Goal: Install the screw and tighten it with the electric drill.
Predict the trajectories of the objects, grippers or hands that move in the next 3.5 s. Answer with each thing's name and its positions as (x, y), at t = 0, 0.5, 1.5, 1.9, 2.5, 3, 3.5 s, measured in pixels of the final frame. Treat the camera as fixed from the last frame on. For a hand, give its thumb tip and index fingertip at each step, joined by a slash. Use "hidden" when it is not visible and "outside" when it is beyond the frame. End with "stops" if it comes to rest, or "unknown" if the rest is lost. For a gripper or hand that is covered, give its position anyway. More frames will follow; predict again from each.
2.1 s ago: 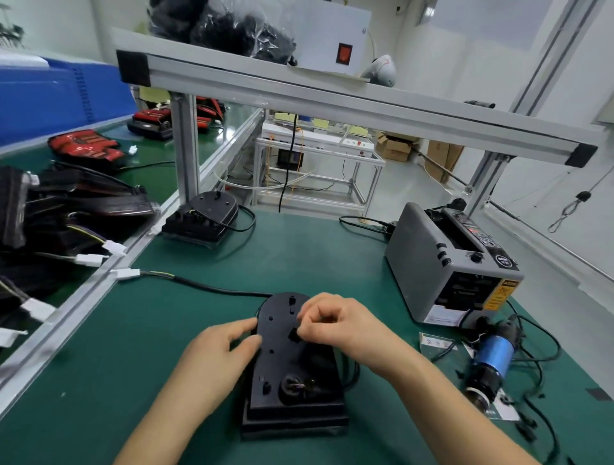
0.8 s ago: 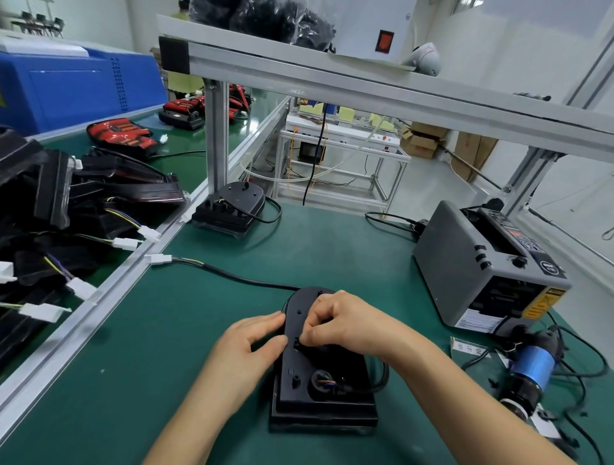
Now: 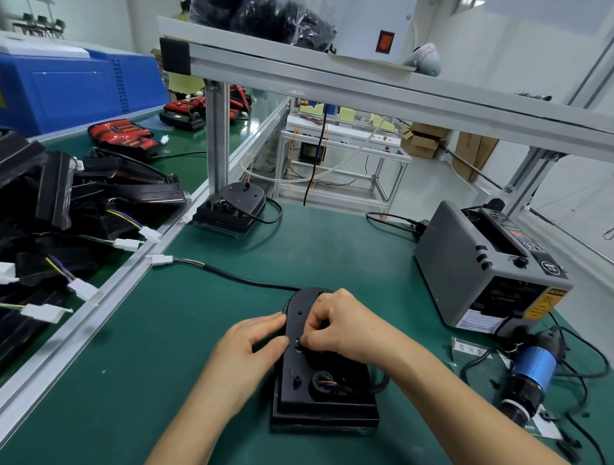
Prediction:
black plastic base with cable: (323, 364) (323, 365) (321, 358) (323, 360) (320, 362) (318, 356) (320, 349)
left hand: (283, 338)/(293, 311) (287, 336)/(300, 313) (248, 403)/(290, 354) (261, 360)/(320, 331) (239, 272)/(259, 259) (202, 275)/(211, 273) (293, 352)/(278, 355)
right hand: (301, 337)/(312, 344) (299, 340)/(309, 341) (338, 356)/(313, 334) (345, 364)/(317, 334) (344, 370)/(320, 336) (346, 347)/(319, 369) (326, 399)/(328, 338)

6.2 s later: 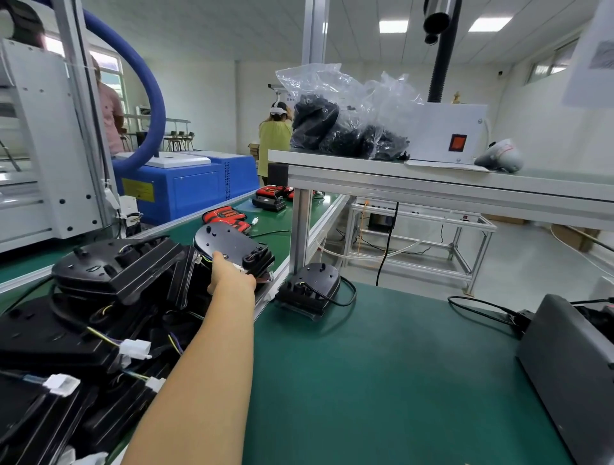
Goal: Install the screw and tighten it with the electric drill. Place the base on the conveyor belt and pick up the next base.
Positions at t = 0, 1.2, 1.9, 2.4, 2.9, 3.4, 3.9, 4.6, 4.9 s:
black plastic base with cable: (310, 289) hidden hidden (389, 349) (354, 313) (343, 320) (341, 323) (378, 358) (390, 371)
clear plastic cover: hidden hidden hidden (391, 359) (391, 359) (363, 351) (362, 343) (405, 402) (421, 428)

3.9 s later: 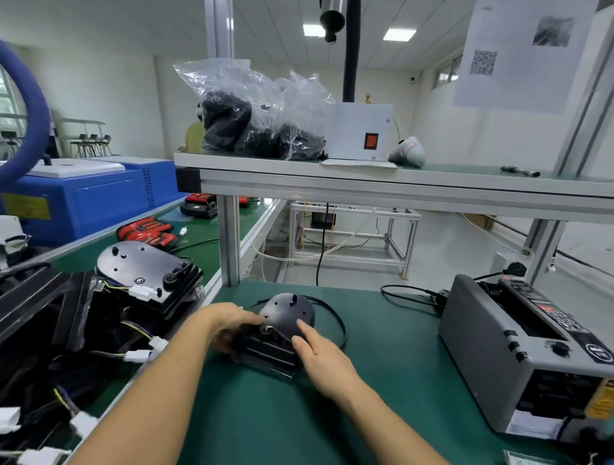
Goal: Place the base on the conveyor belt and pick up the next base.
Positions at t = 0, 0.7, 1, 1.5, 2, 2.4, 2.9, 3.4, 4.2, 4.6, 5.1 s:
black plastic base with cable: (275, 333) (314, 363) (326, 374) (349, 437) (355, 464) outside outside outside outside stops
clear plastic cover: (267, 368) (308, 432) (325, 458) outside outside outside outside hidden hidden hidden hidden
left hand: (266, 325)/(252, 334) (297, 341)/(304, 356) (301, 357)/(307, 357) (311, 388)/(329, 416) (327, 397)/(325, 426) (340, 412)/(322, 456) (331, 429)/(310, 434) outside outside outside outside
right hand: (294, 336)/(296, 318) (339, 359)/(346, 355) (349, 338)/(350, 357) (361, 378)/(369, 404) (374, 409)/(382, 428) (387, 429)/(392, 453) (380, 436)/(395, 455) (386, 431)/(398, 426) outside (593, 460)/(569, 458) outside/(564, 451)

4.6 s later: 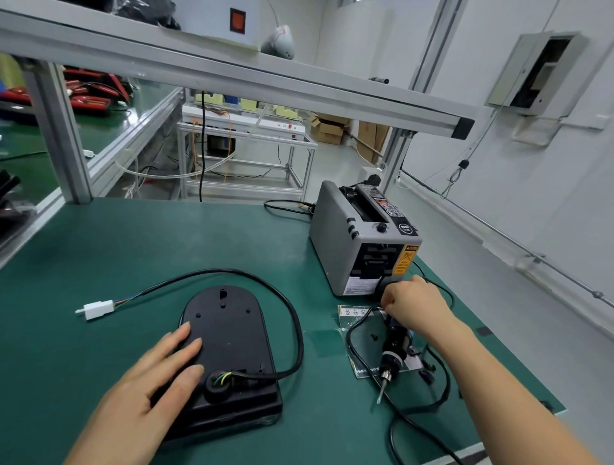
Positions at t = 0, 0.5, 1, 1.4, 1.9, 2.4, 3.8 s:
small black cable clamp: hidden hidden hidden hidden (269, 332) (245, 341) (251, 370)
left hand: (199, 376)/(214, 337) (199, 379)/(214, 338) (199, 378)/(214, 340) (200, 376)/(213, 338) (259, 352)/(256, 338) (239, 334)/(231, 351) (248, 359)/(244, 366)
right hand: (391, 300)/(380, 303) (378, 307)/(378, 299) (384, 311)/(377, 320) (366, 306)/(357, 303) (271, 329)/(271, 320) (250, 346)/(247, 337) (250, 378)/(249, 381)

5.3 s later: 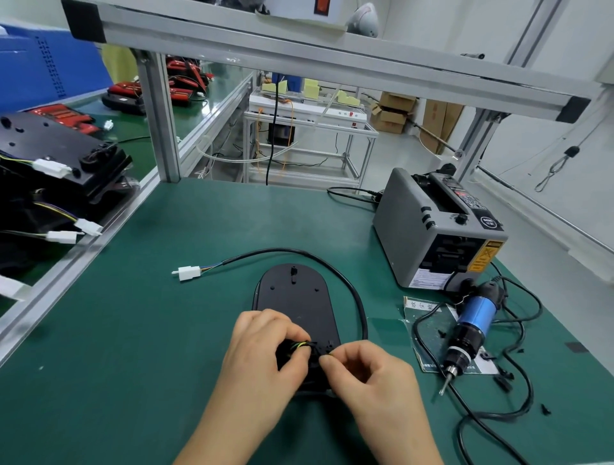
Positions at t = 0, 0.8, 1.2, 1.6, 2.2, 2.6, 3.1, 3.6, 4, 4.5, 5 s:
left hand: (305, 350)/(313, 348) (313, 345)/(310, 344) (308, 333)/(310, 343) (308, 342)/(311, 344) (308, 344)/(312, 346) (295, 352)/(309, 356) (321, 339)/(321, 330) (313, 334)/(317, 345) (312, 334)/(318, 342) stops
right hand: (316, 363)/(323, 352) (322, 367)/(327, 355) (320, 363)/(325, 354) (315, 357)/(327, 369) (315, 348)/(323, 344) (322, 350)/(318, 344) (323, 345)/(317, 342) (321, 347)/(320, 347) (433, 319)/(428, 320) (450, 325)/(445, 324) (322, 339)/(328, 347)

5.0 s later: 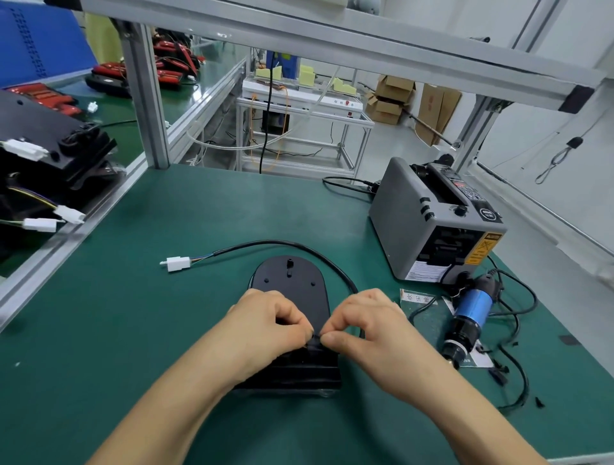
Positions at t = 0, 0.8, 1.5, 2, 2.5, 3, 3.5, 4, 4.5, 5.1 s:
small black screw: (318, 336) (312, 335) (310, 343) (305, 344) (303, 347) (304, 346) (304, 346) (304, 346) stops
left hand: (310, 328)/(317, 337) (308, 332)/(316, 340) (293, 352)/(302, 358) (290, 347)/(303, 349) (295, 352)/(300, 352) (316, 356)/(293, 350) (296, 354)/(293, 358) (277, 357)/(290, 359) (287, 351)/(294, 351) (296, 353)/(296, 355)
right hand: (317, 334)/(324, 342) (306, 333)/(320, 339) (307, 344)/(314, 348) (301, 343)/(307, 344) (291, 343)/(298, 337) (296, 341)/(300, 337) (297, 345)/(305, 339) (296, 344)/(304, 342) (292, 339)/(304, 340) (380, 278)/(382, 288)

